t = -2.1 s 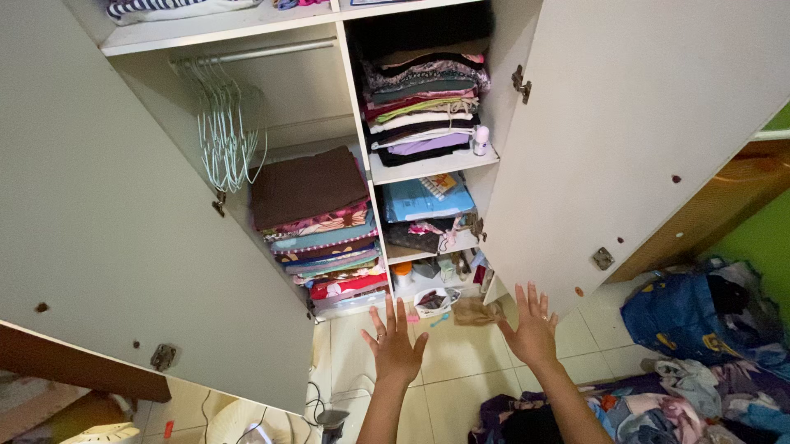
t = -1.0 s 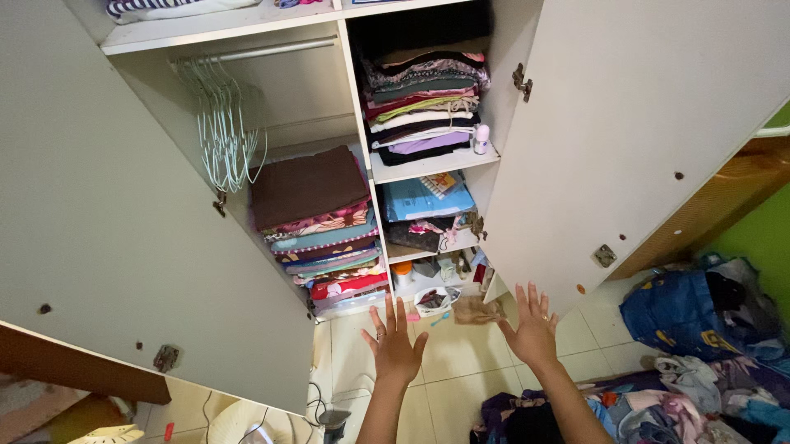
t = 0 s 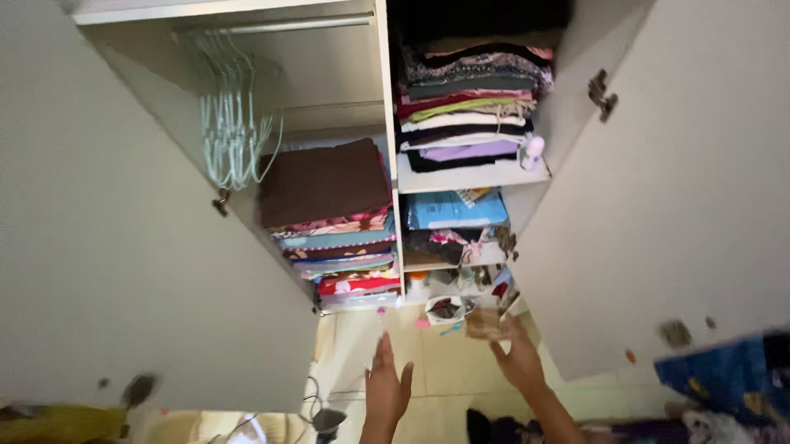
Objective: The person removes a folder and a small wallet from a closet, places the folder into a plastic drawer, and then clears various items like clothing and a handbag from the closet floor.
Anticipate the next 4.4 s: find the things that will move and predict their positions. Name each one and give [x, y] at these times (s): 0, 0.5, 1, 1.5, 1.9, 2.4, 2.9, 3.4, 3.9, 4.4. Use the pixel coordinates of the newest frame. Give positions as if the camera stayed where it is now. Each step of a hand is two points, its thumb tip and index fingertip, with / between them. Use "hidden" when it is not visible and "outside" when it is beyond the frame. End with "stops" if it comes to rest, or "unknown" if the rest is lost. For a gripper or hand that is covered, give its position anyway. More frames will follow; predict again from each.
blue plastic folder: [454, 208] [454, 208] [454, 208] [449, 219] [445, 224] [437, 246] [419, 274] [395, 310] [382, 335] [400, 325]
clear crayon case with yellow label: [474, 195] hidden hidden hidden [471, 227] [464, 245] [452, 293] [435, 326] [397, 344] [402, 329]
left hand: [411, 365]/[383, 333] [449, 327]/[432, 316] [442, 307]/[431, 305] [439, 242]/[439, 244] [434, 252]/[439, 257] [425, 286]/[429, 291] [402, 319]/[413, 311] [374, 345]/[394, 334] [395, 379]/[390, 365] [403, 371]/[395, 361]
right hand: [491, 340]/[510, 313] [489, 273]/[483, 274] [480, 234]/[477, 238] [475, 250]/[473, 253] [488, 233]/[482, 241] [487, 267]/[482, 266] [482, 295]/[474, 293] [467, 318]/[459, 319] [438, 349]/[435, 342] [468, 280]/[465, 280]

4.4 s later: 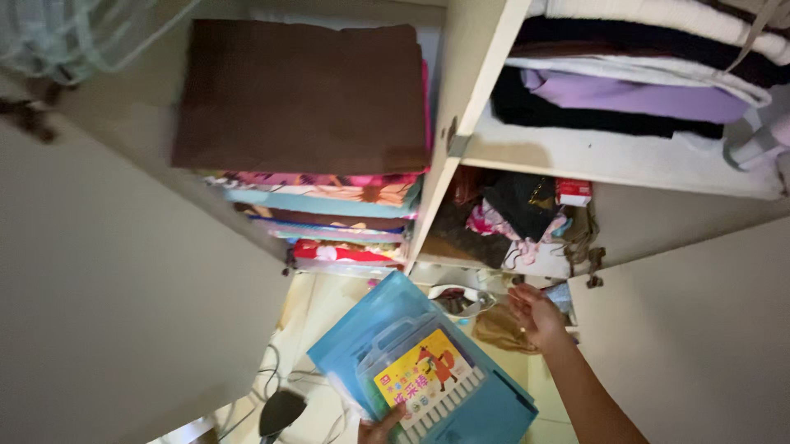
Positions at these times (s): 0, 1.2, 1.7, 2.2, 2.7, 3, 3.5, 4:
blue plastic folder: [420, 376] [416, 354] outside outside outside outside outside outside
clear crayon case with yellow label: [420, 376] [411, 362] [383, 417] outside outside outside outside outside
black glitter clutch with gold chain: [523, 203] [515, 238] [513, 332] outside outside [360, 437] [338, 418] [335, 414]
left hand: [402, 405]/[392, 383] [404, 384]/[394, 370] [372, 438]/[365, 415] outside outside outside outside outside
right hand: [525, 288]/[517, 285] [528, 282]/[530, 280] [523, 372]/[536, 349] outside/[490, 421] outside/[428, 436] outside/[422, 410] [378, 417]/[386, 395] [363, 395]/[378, 396]

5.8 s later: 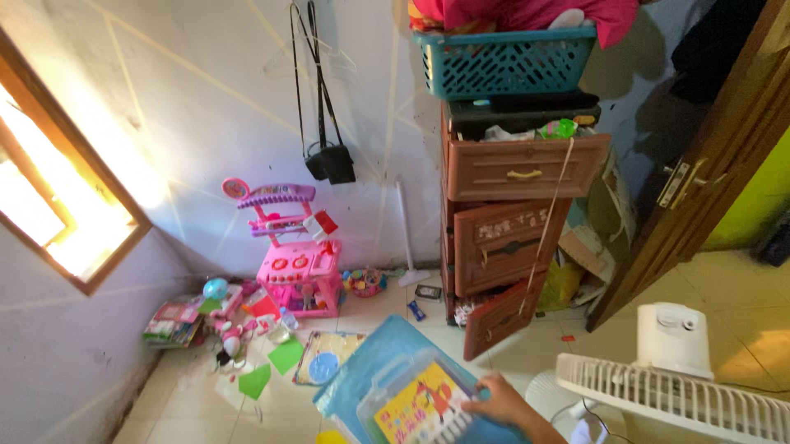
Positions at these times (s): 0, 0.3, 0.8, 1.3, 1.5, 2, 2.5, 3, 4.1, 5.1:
blue plastic folder: [413, 395] [422, 326] [414, 229] [414, 186] [418, 182] [420, 176] [434, 129] [545, 134] [492, 131] [481, 150]
clear crayon case with yellow label: [417, 405] [432, 321] [515, 174] [509, 152] [502, 150] [509, 158] [504, 153] [499, 148] hidden hidden
brown plastic drawer with gold handle: [526, 169] [526, 169] [526, 169] [526, 169] [526, 169] [526, 169] [526, 169] [489, 174] [480, 225] [462, 232]
right hand: [462, 410]/[472, 384] [474, 313]/[480, 307] [556, 180]/[547, 184] [545, 148]/[547, 155] [530, 148]/[536, 155] [534, 160]/[557, 157] [520, 213]/[511, 210] [620, 210]/[638, 203] [575, 177]/[575, 180] [563, 191]/[568, 192]

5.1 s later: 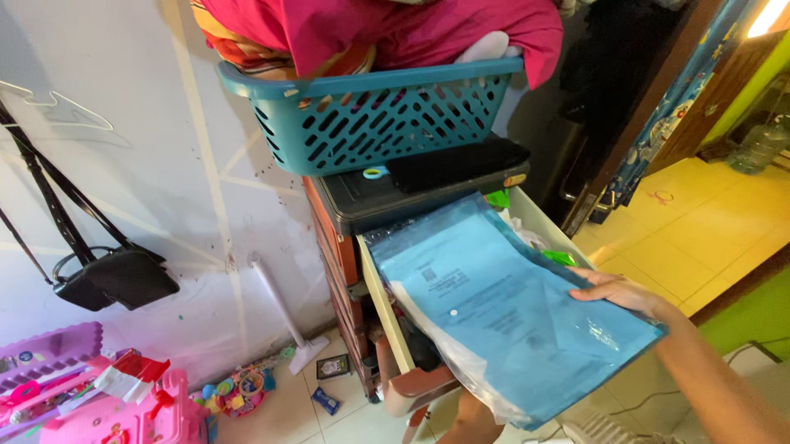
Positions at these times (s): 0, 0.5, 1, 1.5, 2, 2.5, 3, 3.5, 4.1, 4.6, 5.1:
blue plastic folder: [500, 306] [511, 287] [506, 293] [506, 283] [499, 251] [483, 258] [485, 224] [485, 224] hidden hidden hidden
brown plastic drawer with gold handle: [438, 385] [430, 380] [430, 380] [430, 380] [430, 380] [521, 342] [474, 265] [453, 267] hidden hidden hidden
left hand: [508, 393]/[503, 390] [464, 254]/[460, 259] [503, 279]/[467, 228] [490, 245]/[453, 211] [517, 399]/[508, 328] [483, 350]/[485, 318] [470, 282]/[452, 210] [493, 296]/[496, 251] outside outside outside
right hand: [569, 292]/[555, 276] [568, 287]/[557, 274] [562, 299]/[564, 275] [545, 282]/[539, 262] [519, 253]/[521, 220] [544, 339]/[507, 304] [497, 254]/[513, 207] [533, 307]/[573, 280] unknown

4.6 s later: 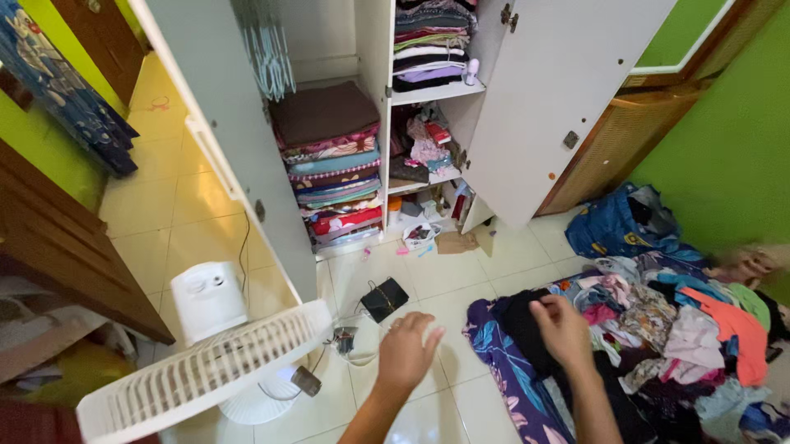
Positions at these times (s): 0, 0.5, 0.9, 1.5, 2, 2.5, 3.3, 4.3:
dark brown patterned wallet: [409, 171] [409, 171] [409, 171] [409, 171] [413, 181] [413, 176] [394, 260] [368, 271]
left hand: [442, 331]/[431, 321] [425, 246]/[413, 237] [428, 210]/[417, 203] [417, 242]/[405, 243] [416, 255]/[407, 255] [419, 256]/[410, 257] [392, 268]/[389, 272] [396, 209]/[392, 209]
right hand: [534, 305]/[544, 303] [487, 257]/[497, 243] [469, 223]/[477, 214] [428, 192]/[433, 192] [418, 183]/[423, 188] [419, 176]/[418, 180] [402, 254]/[407, 256] [398, 142]/[393, 146]

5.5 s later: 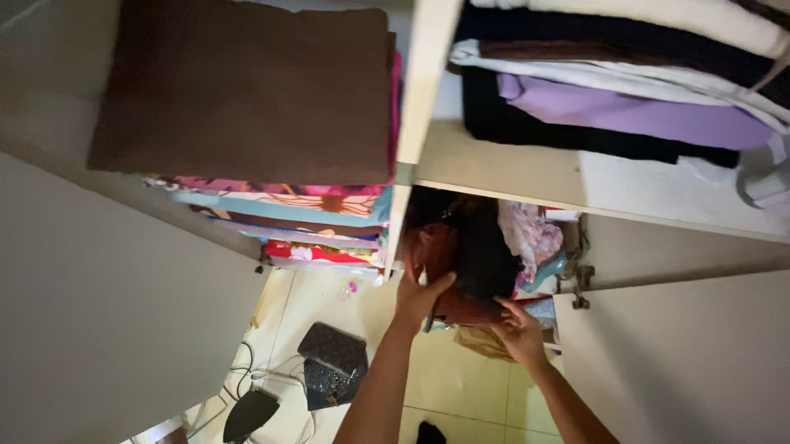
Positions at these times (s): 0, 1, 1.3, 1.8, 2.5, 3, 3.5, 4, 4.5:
black and maroon handbag bundle: [463, 265] [425, 376] [389, 436] outside [285, 348] [279, 367] stops
bright pink plastic packet: [456, 235] [456, 235] [456, 235] [456, 235] [456, 235] [456, 235] [484, 304] [418, 335] [324, 310]
pale pink floral cloth: [531, 237] [531, 237] [531, 237] [531, 237] [531, 237] [531, 237] [531, 237] [531, 237] [500, 232]
left hand: [454, 277]/[415, 244] [403, 411]/[369, 367] outside/[334, 421] outside [294, 371]/[267, 359] [332, 358]/[309, 340] [447, 338]/[422, 310] [400, 347]/[390, 335] [392, 348]/[370, 323]
right hand: [489, 323]/[494, 299] [482, 313]/[481, 307] [446, 289]/[432, 297] [342, 378]/[342, 374] [357, 350]/[357, 343] [465, 322]/[463, 320] [493, 311]/[496, 304] [454, 323]/[456, 315] [507, 250]/[549, 240]

